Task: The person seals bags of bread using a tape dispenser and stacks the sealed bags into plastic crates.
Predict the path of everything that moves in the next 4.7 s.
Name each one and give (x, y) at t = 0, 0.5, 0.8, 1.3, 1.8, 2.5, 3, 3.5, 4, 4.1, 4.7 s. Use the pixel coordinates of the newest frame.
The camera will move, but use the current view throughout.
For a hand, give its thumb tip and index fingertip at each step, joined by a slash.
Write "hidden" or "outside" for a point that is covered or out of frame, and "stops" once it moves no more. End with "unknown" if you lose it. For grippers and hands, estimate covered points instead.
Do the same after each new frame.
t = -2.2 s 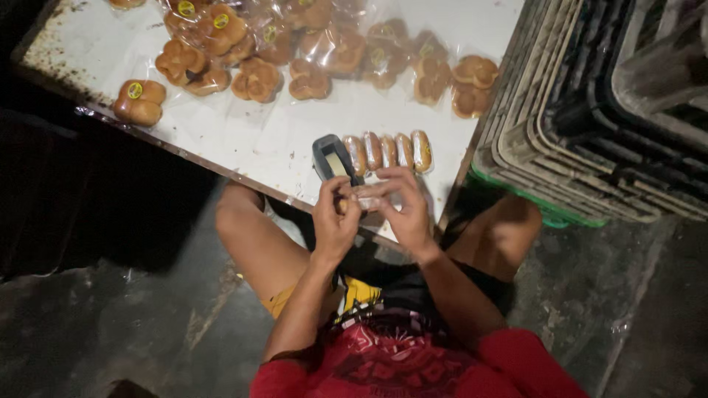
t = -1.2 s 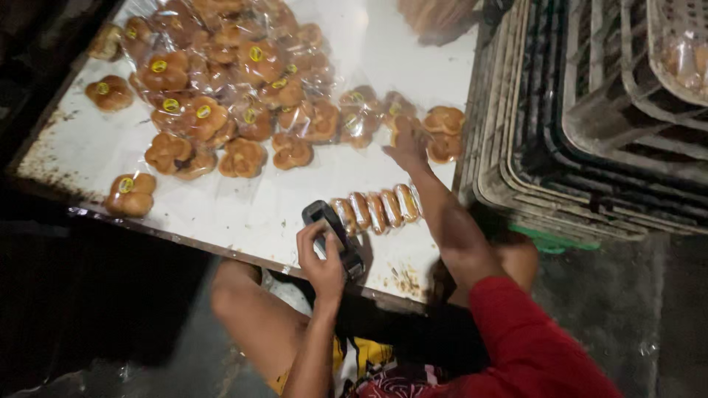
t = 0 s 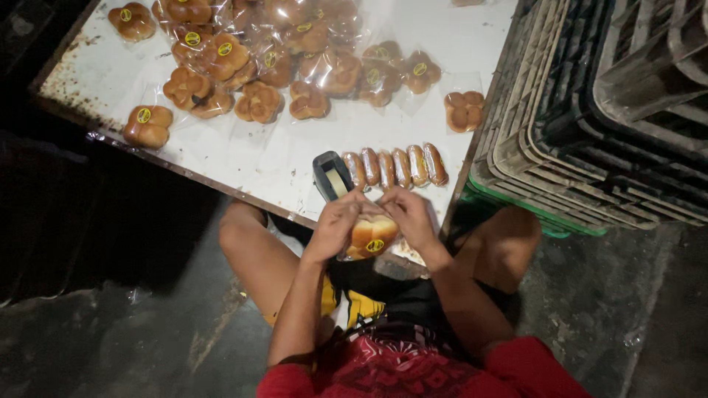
bagged bun with yellow sticker: (372, 233) (367, 233) (371, 229) (377, 220) (374, 215) (327, 202) (347, 207) (370, 211) (458, 161) (455, 163) (451, 161)
bagged bun with yellow sticker: (465, 111) (465, 111) (465, 111) (465, 111) (465, 111) (465, 111) (465, 111) (465, 111) (465, 111) (465, 111) (400, 156)
left hand: (359, 204)/(376, 207) (356, 196)/(362, 188) (371, 206)/(374, 198) (370, 208)/(363, 191) (364, 198)/(361, 204) (311, 199)/(298, 189) (329, 203)/(319, 190) (355, 205)/(351, 193) (342, 187)/(334, 176) (343, 188)/(336, 177) (362, 168)/(354, 151)
right hand: (381, 206)/(377, 211) (386, 209)/(380, 205) (382, 211)/(386, 198) (382, 205)/(379, 200) (383, 200)/(383, 197) (358, 225)/(363, 225) (372, 231)/(379, 228) (375, 228)/(376, 207) (446, 158)/(453, 152) (444, 147)/(451, 140) (431, 165)/(427, 155)

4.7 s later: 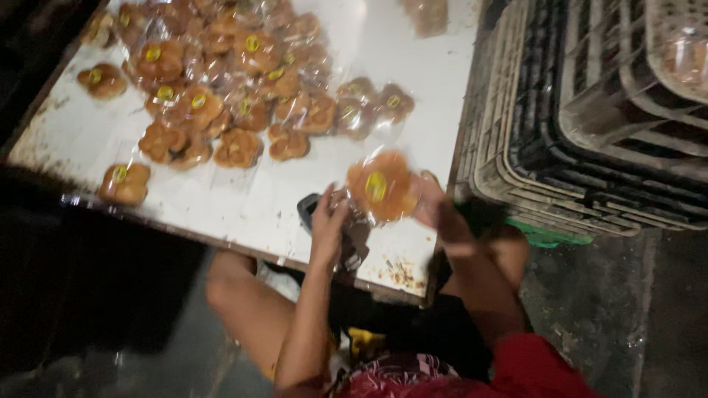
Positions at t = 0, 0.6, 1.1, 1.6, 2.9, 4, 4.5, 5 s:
bagged bun with yellow sticker: (383, 186) (376, 258) (365, 253) (366, 254) (360, 229) (345, 237) (359, 252) (427, 189)
left hand: (345, 202)/(336, 185) (360, 231)/(375, 232) (336, 212)/(353, 215) (358, 228)/(363, 227) (347, 223)/(344, 217) (326, 235)/(321, 227) (348, 245)/(339, 216) (414, 240)/(408, 218)
right hand: (414, 193)/(409, 184) (391, 213)/(384, 220) (380, 225)/(377, 221) (374, 228)/(375, 221) (368, 212)/(374, 215) (369, 248)/(364, 242) (367, 243)/(367, 238) (436, 197)/(428, 177)

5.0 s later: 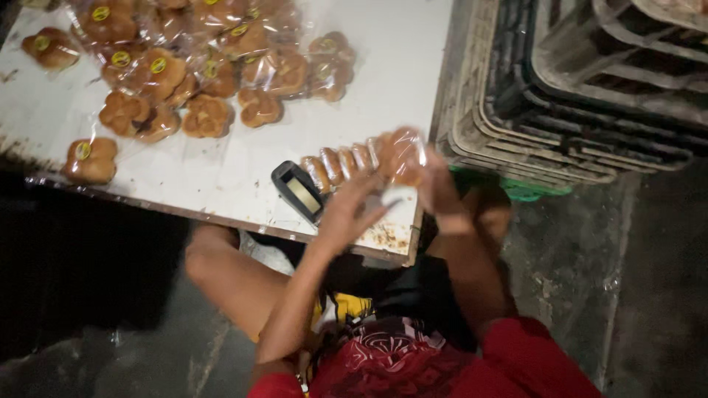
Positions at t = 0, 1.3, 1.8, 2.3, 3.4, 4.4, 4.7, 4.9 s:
bagged bun with yellow sticker: (403, 157) (625, 128) outside outside hidden hidden hidden hidden
bagged golden bun: (347, 163) (544, 12) outside hidden hidden hidden hidden hidden
left hand: (391, 209)/(383, 187) (496, 99)/outside outside unknown
right hand: (412, 164)/(403, 144) (540, 180)/(595, 88) outside outside (359, 101)/(365, 104) (414, 110)/(416, 111) (394, 117)/(410, 103) (403, 129)/(417, 112)

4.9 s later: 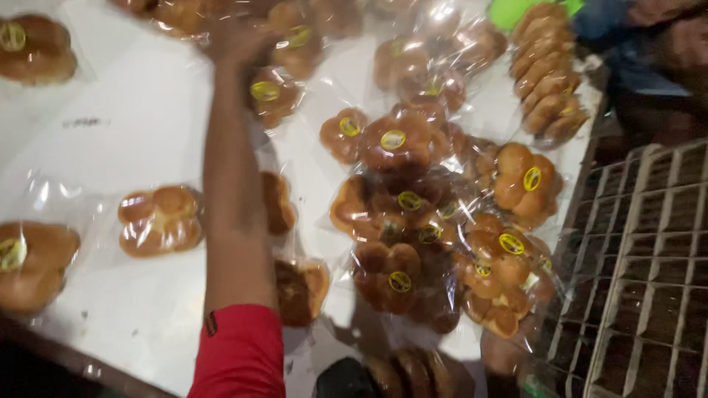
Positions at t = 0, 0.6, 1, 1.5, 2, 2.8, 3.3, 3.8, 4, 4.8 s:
bagged bun with off-center yellow sticker: hidden hidden hidden (481, 309) (454, 356) outside outside outside outside outside
left hand: (281, 36)/(245, 9) (303, 74)/(294, 59) (212, 27)/(211, 22) (314, 177)/(307, 159) outside outside outside outside outside outside
right hand: (492, 306)/(521, 298) (514, 301)/(535, 287) (510, 318)/(536, 306) (506, 337)/(514, 324) outside outside outside outside outside outside

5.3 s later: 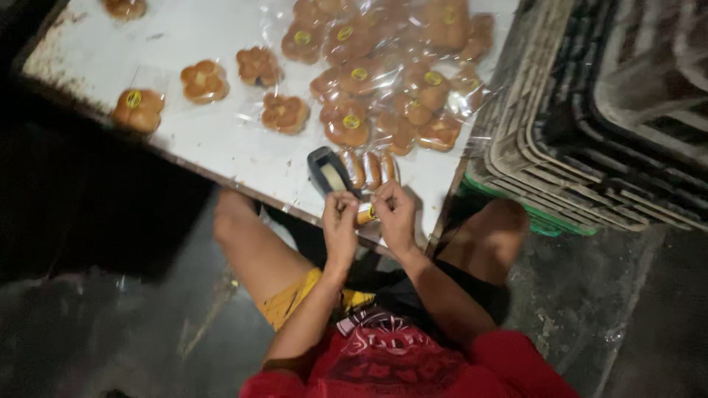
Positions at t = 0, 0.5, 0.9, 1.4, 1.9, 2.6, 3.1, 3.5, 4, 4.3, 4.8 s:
bagged bun with off-center yellow sticker: (367, 213) (316, 221) (332, 217) (355, 222) (432, 181) (402, 172) stops
bagged flower-shaped bun with yellow sticker: (345, 122) (345, 122) (345, 122) (345, 122) (345, 122) (347, 119) (375, 225) (364, 238) (373, 231) (364, 225) (365, 231)
left hand: (351, 203)/(352, 205) (292, 216)/(285, 209) (311, 211)/(304, 202) (355, 227)/(349, 221) (317, 179)/(303, 172) (347, 121)/(338, 104) (359, 224)/(368, 202) (370, 233)/(372, 219) (358, 212)/(372, 214) (345, 203)/(358, 205) (353, 197)/(354, 188)
right hand: (373, 195)/(379, 200) (352, 212)/(358, 213) (367, 226)/(371, 223) (366, 222)/(368, 209) (424, 178)/(439, 160) (389, 169)/(417, 147) (388, 194)/(395, 190) (397, 194)/(396, 194) (395, 193)/(391, 204) (380, 215)/(374, 202) (375, 207)/(370, 208)

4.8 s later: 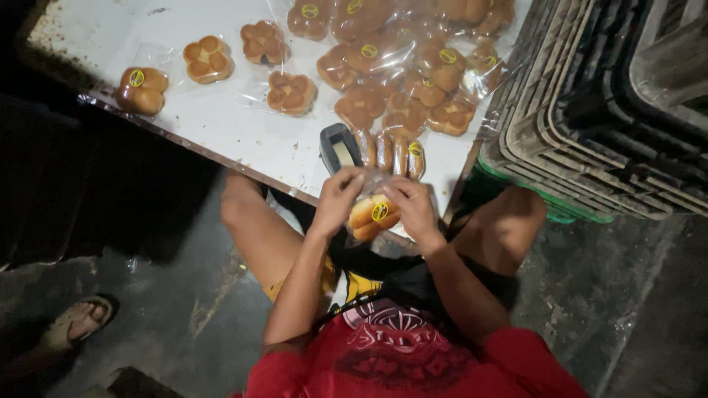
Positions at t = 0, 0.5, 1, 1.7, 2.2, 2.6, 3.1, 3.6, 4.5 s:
bagged flower-shaped bun with yellow sticker: (374, 214) (375, 190) (371, 168) (338, 123) (335, 105) (342, 104) (331, 93) (419, 144) hidden
bagged flower-shaped bun: (291, 93) (291, 93) (291, 93) (291, 93) (291, 93) (291, 93) (291, 93) (296, 91) (274, 136)
left hand: (362, 179)/(363, 170) (372, 179)/(372, 170) (363, 162)/(356, 150) (319, 131)/(316, 124) (321, 119)/(318, 117) (335, 126)/(331, 120) (332, 129)/(327, 126) (275, 86)/(276, 94) (381, 146)/(381, 113)
right hand: (385, 189)/(379, 190) (383, 175)/(379, 165) (383, 166)/(385, 162) (361, 191)/(363, 189) (370, 212)/(374, 206) (361, 135)/(363, 128) (355, 132)/(365, 107) (419, 150)/(424, 139) (402, 178)/(404, 124)

